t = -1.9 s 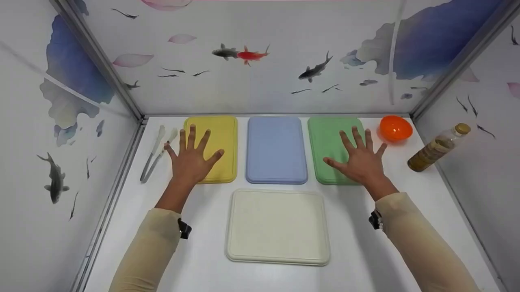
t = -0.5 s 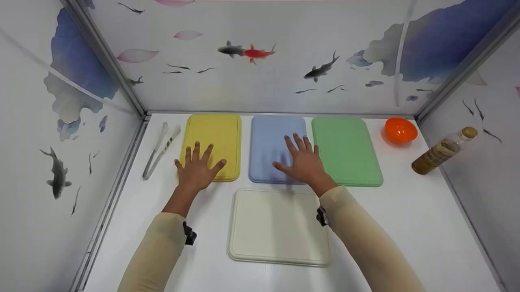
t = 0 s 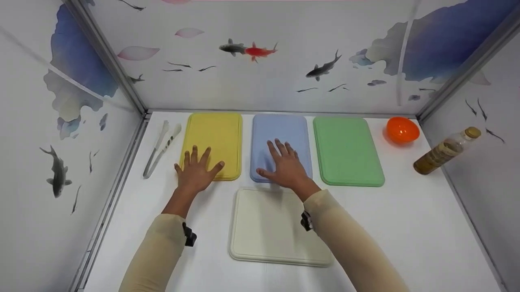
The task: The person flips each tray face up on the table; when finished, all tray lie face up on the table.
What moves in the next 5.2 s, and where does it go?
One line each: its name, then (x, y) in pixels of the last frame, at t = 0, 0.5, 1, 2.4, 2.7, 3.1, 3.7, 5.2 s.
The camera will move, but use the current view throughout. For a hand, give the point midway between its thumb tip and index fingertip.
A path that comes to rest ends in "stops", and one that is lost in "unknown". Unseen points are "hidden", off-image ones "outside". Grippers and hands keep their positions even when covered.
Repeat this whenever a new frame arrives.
yellow tray: (212, 146) (212, 146) (212, 146) (212, 146) (212, 146) (212, 145) (210, 145) (209, 134)
left hand: (220, 156) (217, 158) (214, 160) (203, 158) (202, 158) (201, 158) (201, 158) (197, 143)
right hand: (267, 156) (251, 164) (238, 172) (233, 181) (233, 181) (233, 181) (232, 181) (228, 179)

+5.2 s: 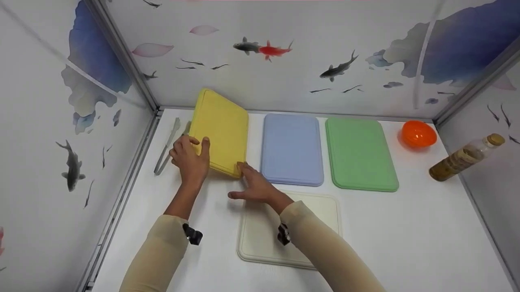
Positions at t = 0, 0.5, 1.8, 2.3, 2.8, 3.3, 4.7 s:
yellow tray: (220, 133) (222, 130) (235, 124) (239, 124) (241, 124) (243, 125) (249, 123)
left hand: (209, 142) (214, 138) (231, 134) (239, 133) (235, 131) (236, 140) (239, 154)
right hand: (238, 179) (238, 174) (236, 136) (239, 129) (240, 128) (244, 128) (258, 126)

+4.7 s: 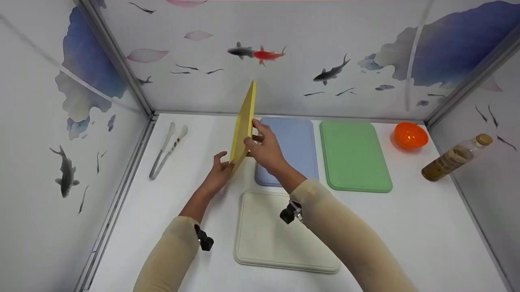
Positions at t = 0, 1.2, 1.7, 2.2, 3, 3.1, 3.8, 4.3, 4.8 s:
yellow tray: (244, 127) (226, 136) (222, 142) (216, 147) stops
left hand: (235, 157) (216, 159) (210, 160) (204, 163) (206, 166) (206, 166) (206, 164) (214, 156) (240, 151)
right hand: (253, 129) (248, 151) (244, 164) (238, 169) (236, 172) (236, 173) (236, 172) (237, 165) (263, 157)

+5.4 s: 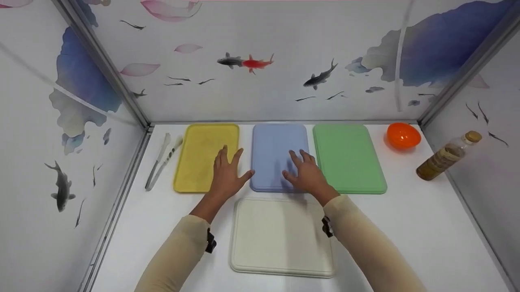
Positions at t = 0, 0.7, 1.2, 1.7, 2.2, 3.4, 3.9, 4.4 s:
blue tray: (280, 157) (280, 157) (280, 157) (281, 156) (279, 154) (279, 142) (279, 137) (282, 134)
left hand: (252, 161) (267, 169) (270, 169) (268, 164) (264, 163) (265, 149) (273, 148) (282, 144)
right hand: (291, 162) (305, 171) (305, 172) (304, 171) (302, 171) (301, 167) (300, 165) (295, 163)

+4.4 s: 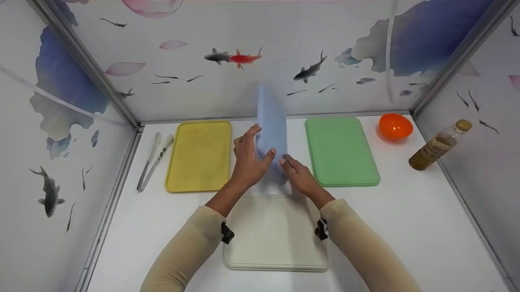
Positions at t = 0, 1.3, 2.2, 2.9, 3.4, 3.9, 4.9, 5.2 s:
blue tray: (272, 130) (278, 127) (286, 127) (289, 127) (293, 126) (291, 129) (276, 131) (277, 134)
left hand: (272, 140) (280, 134) (290, 135) (285, 147) (289, 151) (284, 151) (271, 157) (271, 164)
right hand: (288, 158) (275, 126) (285, 129) (292, 130) (308, 130) (310, 131) (295, 153) (296, 158)

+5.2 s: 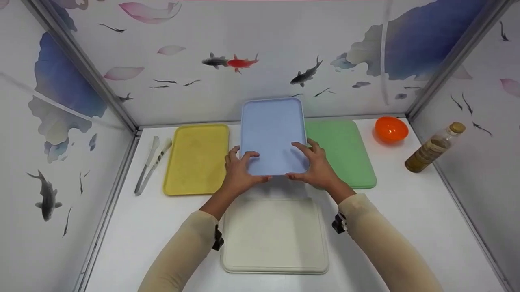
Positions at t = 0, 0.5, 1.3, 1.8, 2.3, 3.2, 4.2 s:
blue tray: (274, 137) (269, 143) (268, 155) stops
left hand: (268, 167) (261, 181) stops
right hand: (293, 161) (287, 167) (285, 176) stops

